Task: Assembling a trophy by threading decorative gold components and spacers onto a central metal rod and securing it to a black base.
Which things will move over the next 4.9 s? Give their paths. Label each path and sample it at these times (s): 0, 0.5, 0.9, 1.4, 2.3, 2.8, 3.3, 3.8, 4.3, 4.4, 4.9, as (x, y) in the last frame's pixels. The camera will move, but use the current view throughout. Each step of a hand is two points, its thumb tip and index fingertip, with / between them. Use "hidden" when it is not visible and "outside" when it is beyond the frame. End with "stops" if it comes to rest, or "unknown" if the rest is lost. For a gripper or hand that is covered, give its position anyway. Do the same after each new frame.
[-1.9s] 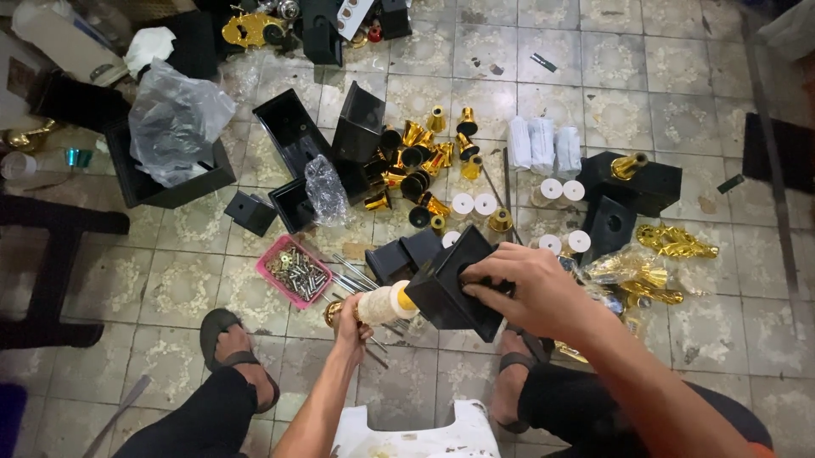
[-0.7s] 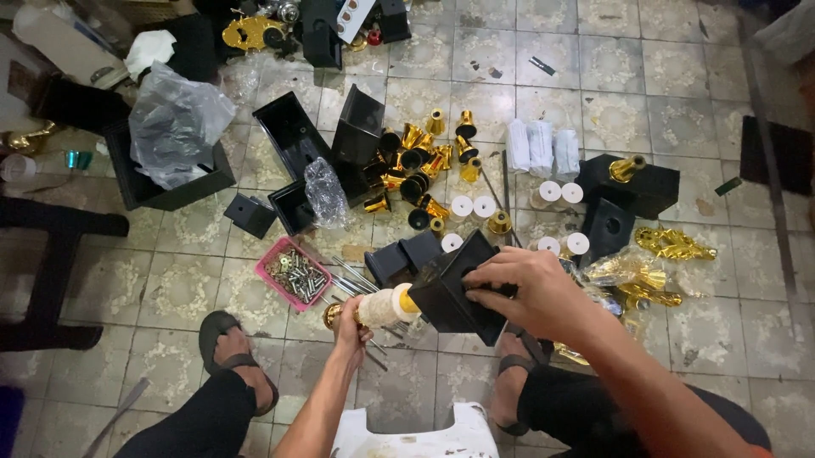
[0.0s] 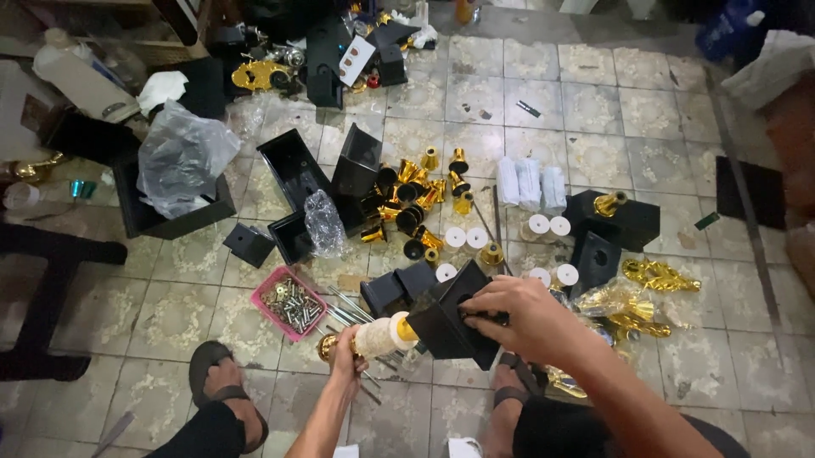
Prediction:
gold ball trophy with marble column and black base: (388, 335) (389, 335) (390, 339) (390, 339) (389, 342) (388, 341) (392, 344) (392, 343) (392, 349) (390, 348) (366, 317)
left hand: (360, 328)/(362, 335) (362, 328)/(362, 335) (362, 330)/(361, 338) (361, 332)/(359, 339) (359, 334)/(354, 333) (358, 336)/(353, 335) (362, 336)/(359, 343) (358, 334)/(354, 336) (367, 338)/(363, 347) (360, 335)/(357, 342) (319, 303)/(275, 283)
right hand: (469, 325)/(458, 311) (469, 324)/(463, 314) (467, 333)/(470, 323) (472, 333)/(481, 334) (478, 327)/(493, 328) (479, 328)/(491, 333) (480, 330)/(495, 336) (487, 328)/(497, 339) (489, 348)/(490, 339) (491, 339)/(492, 338) (498, 383)/(497, 370)

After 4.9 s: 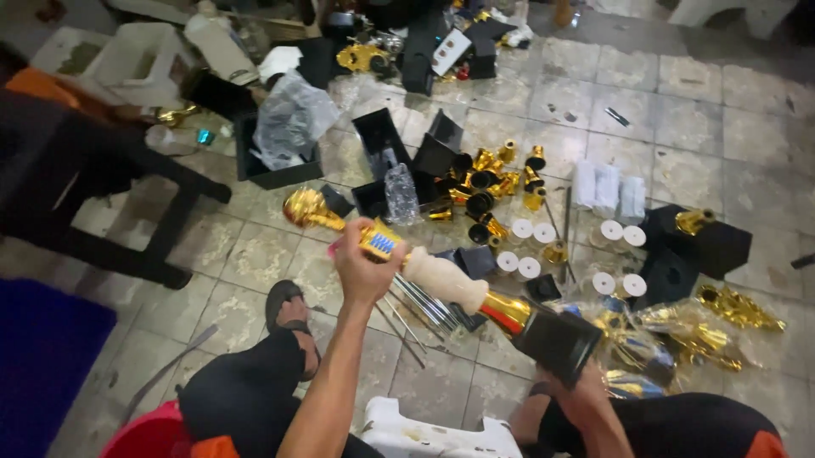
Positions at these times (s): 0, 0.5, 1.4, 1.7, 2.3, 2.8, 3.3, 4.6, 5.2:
gold ball trophy with marble column and black base: (436, 275) (414, 267) (406, 268) (390, 272) (396, 269) (396, 266) (393, 266) (384, 260) (389, 257)
left hand: (403, 248)/(370, 224) (335, 220)/(329, 219) (326, 220)/(336, 211) (316, 222)/(318, 224) (322, 219)/(325, 227) (324, 226)/(334, 212) (323, 224)/(336, 208) (325, 215)/(342, 206) (334, 207)/(339, 206)
right hand: (547, 366)/(548, 355) (495, 354)/(519, 339) (483, 350)/(498, 341) (479, 350)/(492, 342) (469, 350)/(476, 345) (469, 346)/(477, 329) (471, 346)/(476, 329) (475, 351)/(478, 338) unknown

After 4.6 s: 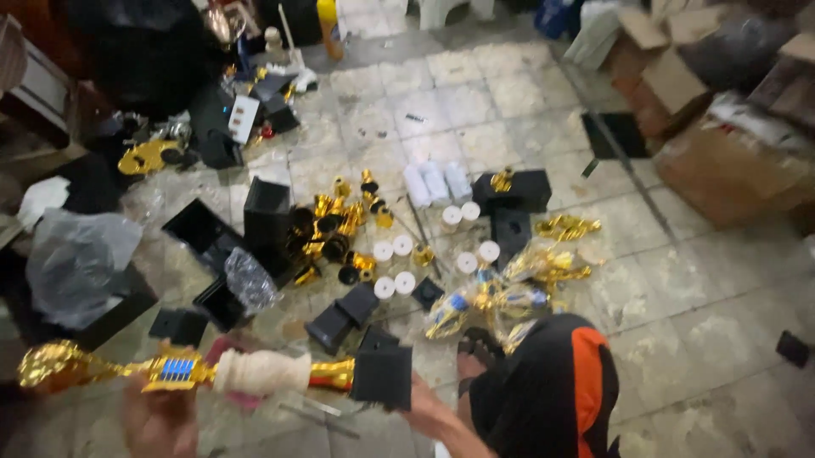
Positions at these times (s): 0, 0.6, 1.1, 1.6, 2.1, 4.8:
gold ball trophy with marble column and black base: (244, 373) (245, 369) (247, 374) (255, 378) (259, 380) (286, 358)
left hand: (140, 371)/(166, 344) (142, 360)/(157, 349) (138, 376)/(159, 348) (144, 382)/(168, 350) (150, 381)/(164, 363) (170, 362)/(178, 380)

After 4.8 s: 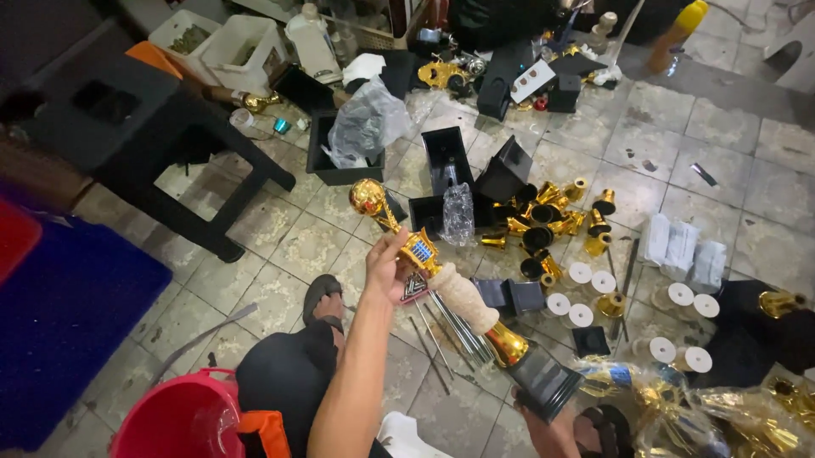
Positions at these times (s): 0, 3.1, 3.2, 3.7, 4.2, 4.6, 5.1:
gold ball trophy with marble column and black base: (455, 289) (455, 291) (455, 287) (438, 275) (505, 340) (519, 349) (520, 354)
left hand: (405, 230)/(399, 245) (410, 228)/(406, 233) (405, 222)/(410, 223) (463, 259)/(417, 235) (531, 364)/(510, 320) (541, 372)/(529, 336) (546, 382)/(529, 339)

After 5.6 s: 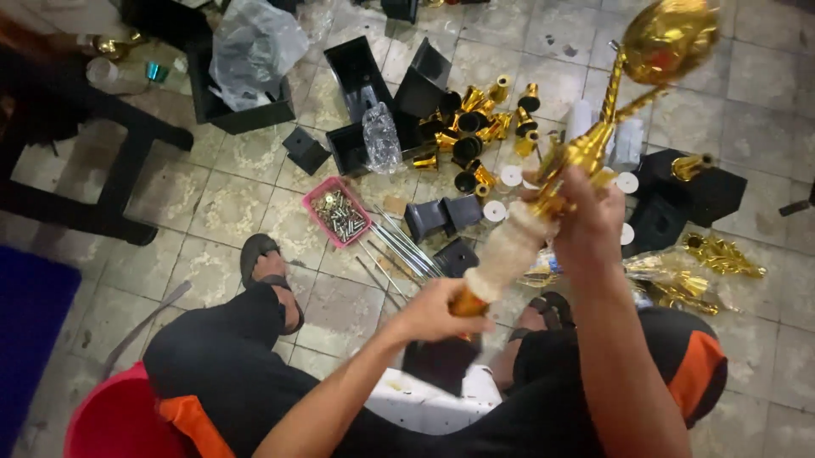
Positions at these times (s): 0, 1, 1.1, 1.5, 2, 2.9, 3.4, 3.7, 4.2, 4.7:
gold ball trophy with marble column and black base: (525, 232) (486, 234) (487, 234) (506, 244) (457, 211) (455, 197) (454, 201) (419, 245) (452, 287) (455, 291)
left hand: (488, 327)/(472, 310) (489, 304)/(471, 290) (491, 306)/(474, 287) (493, 337)/(474, 271) (474, 318)/(448, 271) (474, 316)/(451, 272) (471, 315)/(450, 253) (441, 243)/(419, 211) (478, 277)/(460, 277) (473, 278)/(464, 278)
right hand: (556, 167)/(543, 171) (444, 274)/(459, 248) (443, 279)/(458, 252) (454, 278)/(464, 258) (441, 303)/(452, 257) (444, 292)/(448, 258) (448, 291)/(448, 265) (428, 326)/(428, 300) (448, 282)/(460, 243) (450, 280)/(461, 247)

